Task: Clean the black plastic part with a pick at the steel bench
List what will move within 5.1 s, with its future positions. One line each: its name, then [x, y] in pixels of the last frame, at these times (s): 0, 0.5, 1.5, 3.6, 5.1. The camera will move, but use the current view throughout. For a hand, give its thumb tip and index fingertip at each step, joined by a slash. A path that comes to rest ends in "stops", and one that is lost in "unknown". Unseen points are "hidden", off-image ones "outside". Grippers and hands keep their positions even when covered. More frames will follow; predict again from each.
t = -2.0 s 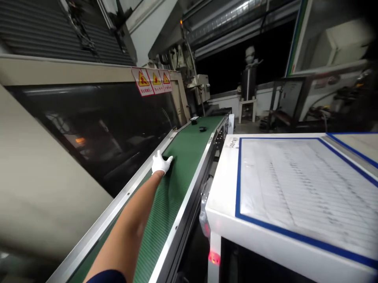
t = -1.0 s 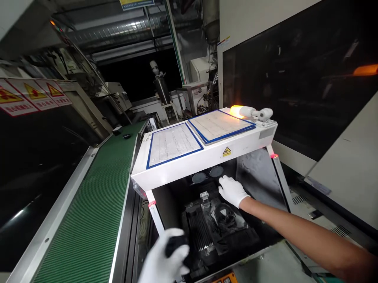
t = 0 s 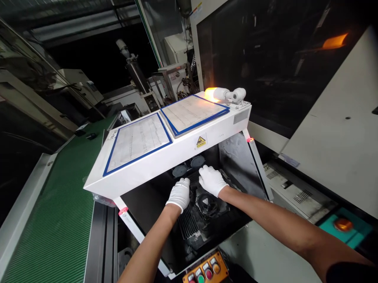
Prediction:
left hand: [185, 190]/[189, 183] [193, 190]/[189, 184] [193, 178]/[193, 183] unknown
right hand: [201, 176]/[203, 174] [200, 176]/[203, 173] outside outside unknown

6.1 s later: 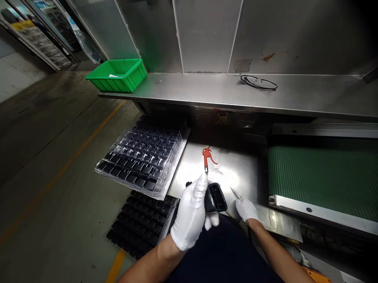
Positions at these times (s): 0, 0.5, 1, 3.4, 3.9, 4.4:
black plastic part: [215, 198] [219, 203] [217, 199] [169, 175] [184, 187] [188, 182]
left hand: [207, 177]/[217, 190] [213, 180]/[221, 192] [219, 178]/[221, 189] [170, 157]/[182, 167] [182, 165]/[197, 181] [181, 162]/[197, 177]

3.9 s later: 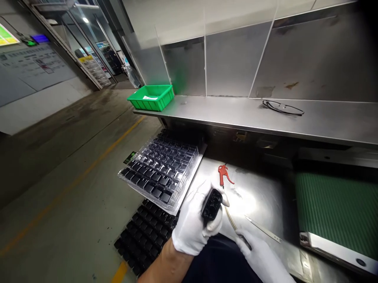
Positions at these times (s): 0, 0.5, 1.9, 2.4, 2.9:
black plastic part: [211, 205] [214, 201] [218, 214] [213, 216] [215, 217]
right hand: [238, 237]/[234, 233] [236, 235]/[233, 231] [217, 226]/[206, 211] [218, 227]/[217, 237] [219, 231]/[207, 227]

